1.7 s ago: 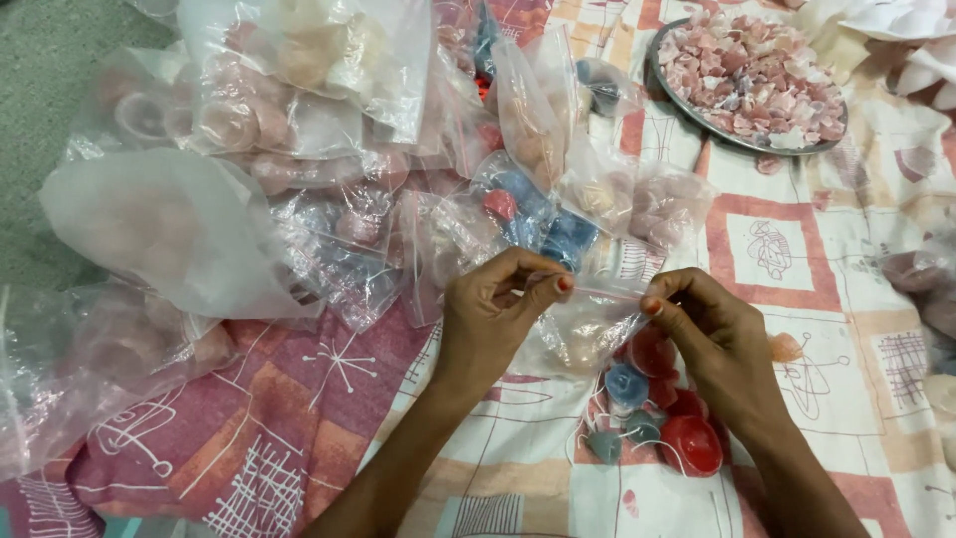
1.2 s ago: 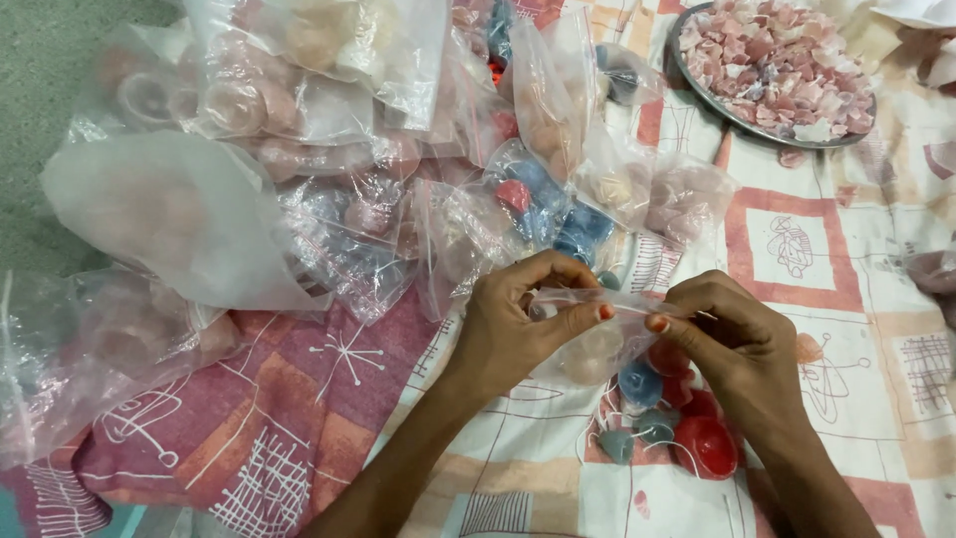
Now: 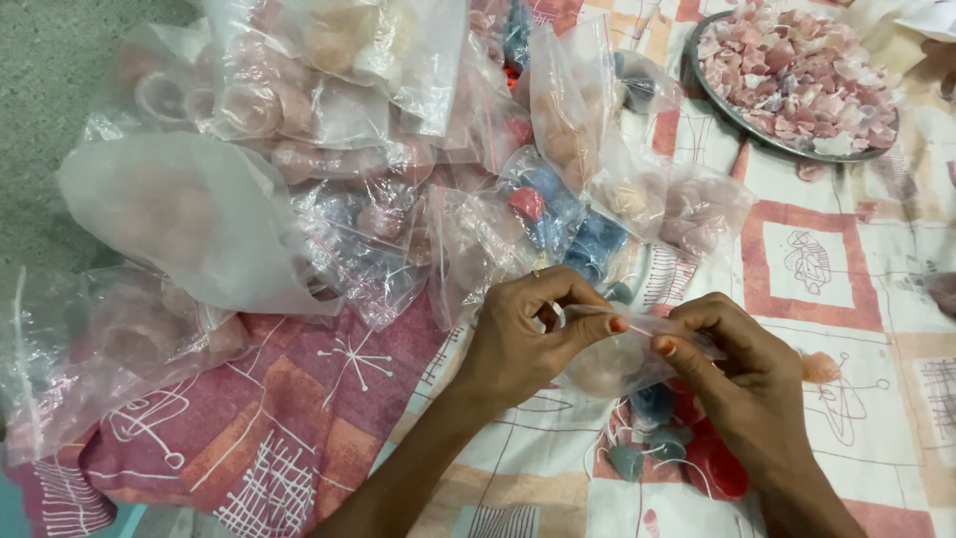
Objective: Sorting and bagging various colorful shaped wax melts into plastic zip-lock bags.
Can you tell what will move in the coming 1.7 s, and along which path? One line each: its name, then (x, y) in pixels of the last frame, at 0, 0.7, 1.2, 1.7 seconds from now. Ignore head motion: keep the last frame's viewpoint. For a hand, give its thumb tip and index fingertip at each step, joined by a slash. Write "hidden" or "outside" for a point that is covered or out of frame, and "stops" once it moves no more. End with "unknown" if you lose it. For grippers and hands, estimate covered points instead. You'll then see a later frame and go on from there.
left hand: (621, 327)/(610, 319) (623, 329)/(616, 313) (614, 318)/(613, 304) (573, 280)/(561, 250)

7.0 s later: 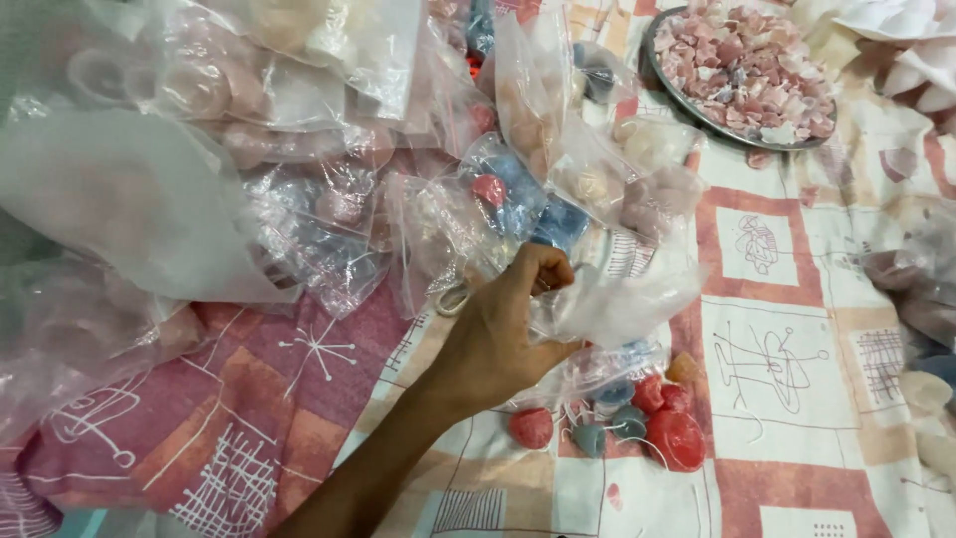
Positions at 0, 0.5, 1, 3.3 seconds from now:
empty clear plastic bags: (615, 311) (632, 333) (570, 273) hidden
left hand: (588, 346)/(560, 269) (585, 354)/(571, 289) (567, 286)/(510, 224) (560, 299)/(549, 276)

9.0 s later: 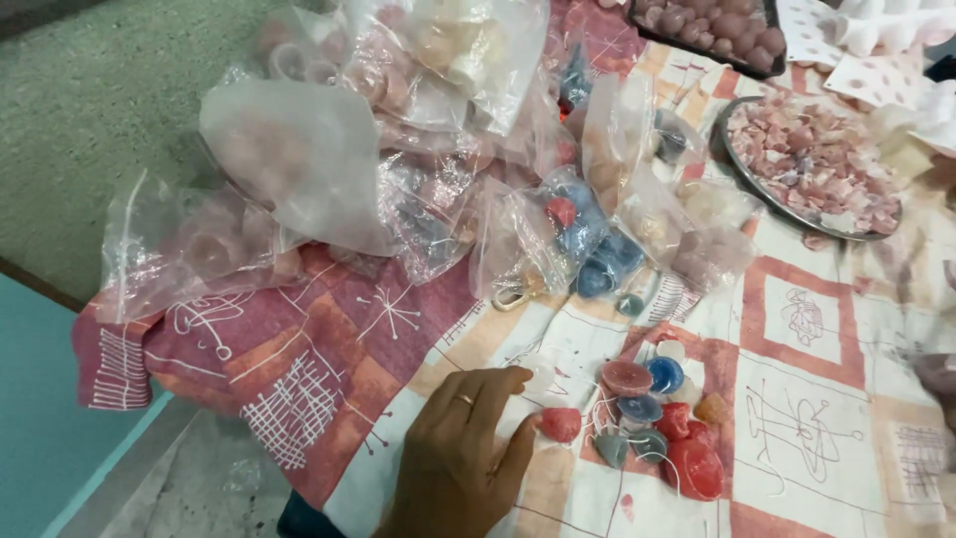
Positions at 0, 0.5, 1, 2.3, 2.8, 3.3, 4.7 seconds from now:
pile of loose colorful wax melts: (657, 418) (695, 432) (786, 446) (822, 421) (923, 500) stops
zip-lock bag of small pastel wax melts: (515, 254) (515, 254) (515, 254) (515, 254) (515, 254) (530, 262) (553, 328)
left hand: (530, 422)/(521, 373) (624, 489)/(607, 365) (699, 459)/(681, 390) (505, 437)/(498, 417) (489, 443)/(487, 428) (489, 445)/(485, 432) (563, 389)/(510, 308)
right hand: (885, 405)/(870, 353) (723, 515)/(741, 414) (696, 477)/(707, 380) (759, 449)/(764, 402) (723, 438)/(728, 372) (544, 352)/(518, 304) (947, 454)/(941, 431)

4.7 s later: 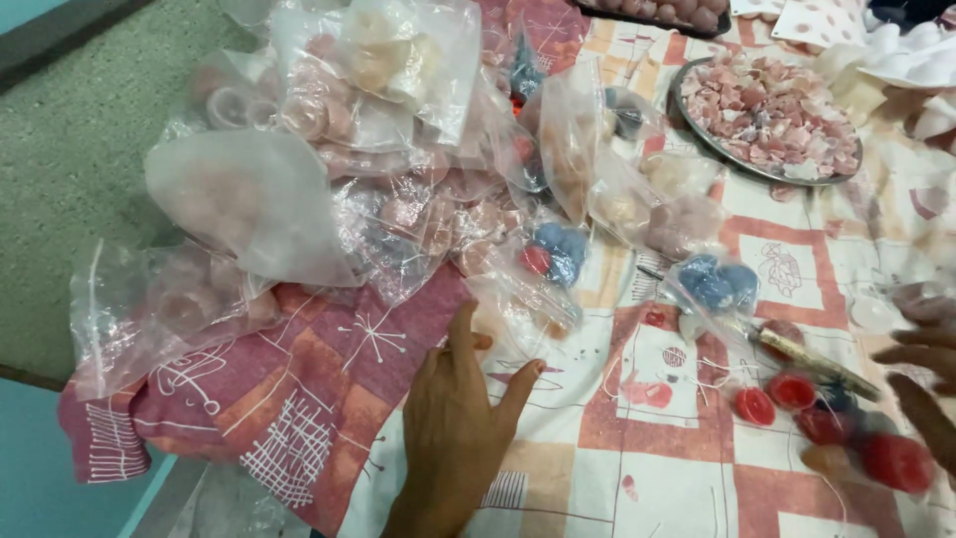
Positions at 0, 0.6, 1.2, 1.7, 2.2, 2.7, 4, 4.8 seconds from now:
zip-lock bag of blue and red wax melts: (548, 257) (575, 278) (580, 335) (619, 343) (520, 394) (520, 395) hidden hidden
zip-lock bag of blue wax melts: (715, 287) (715, 287) (715, 287) (715, 287) (715, 287) (672, 288) (521, 492) outside
zip-lock bag of small pastel wax melts: (517, 314) (519, 332) (500, 371) (494, 366) hidden hidden hidden hidden
left hand: (534, 369)/(476, 301) (499, 305)/(502, 227) (467, 315)/(431, 260) (484, 324)/(489, 315) (456, 314)/(462, 300) (493, 330)/(507, 352) (501, 327)/(525, 343) (508, 400)/(512, 358)
right hand: (897, 376)/(890, 355) (618, 299)/(613, 284) (617, 294)/(609, 265) (681, 321)/(657, 314) (553, 332)/(541, 328) (684, 317)/(695, 262) (583, 368)/(604, 298) (614, 423)/(607, 371)

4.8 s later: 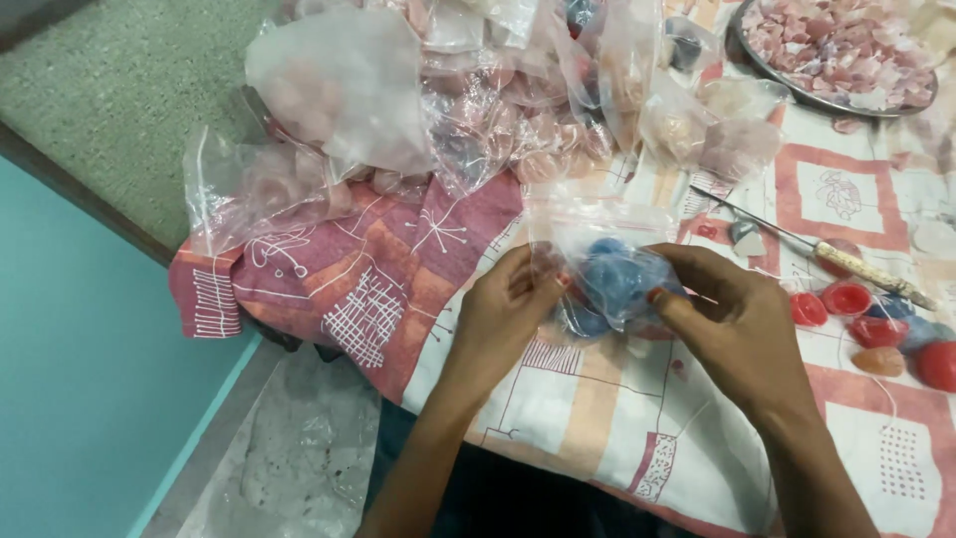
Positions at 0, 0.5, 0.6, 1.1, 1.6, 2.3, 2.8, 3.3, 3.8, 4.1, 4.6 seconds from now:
zip-lock bag of blue and red wax melts: hidden (658, 309) (658, 309) (658, 309) (612, 276) (628, 273) (628, 273) (628, 273) (620, 255) (615, 268) (633, 262)
zip-lock bag of blue wax melts: (612, 281) (642, 263) (643, 262) (538, 230) (539, 235) (567, 224) (560, 227) (562, 202) (530, 249) (538, 272) (531, 261)
zip-lock bag of small pastel wax melts: hidden (531, 257) (564, 277) (564, 277) (564, 277) (564, 277) (564, 277) (564, 277) hidden hidden hidden
knife with pale handle: (817, 248) (817, 248) (817, 248) (817, 248) (817, 248) (780, 231) (871, 183) stops
left hand: (560, 276)/(563, 246) (503, 250)/(464, 199) (513, 245)/(456, 173) (497, 264)/(461, 196) (552, 279)/(569, 213) (572, 259)/(554, 197) (544, 268)/(539, 216) (515, 232)/(523, 210) (571, 282)/(565, 223) (574, 283)/(561, 225) (488, 157)/(463, 135)
right hand: (658, 296)/(652, 257) (664, 289)/(666, 238) (664, 288)/(670, 237) (547, 273)/(562, 225) (588, 315)/(601, 237) (784, 258)/(795, 223) (649, 276)/(649, 212) (609, 251)/(607, 236) (585, 326)/(570, 262) (605, 303)/(593, 238) (576, 197)/(564, 132)

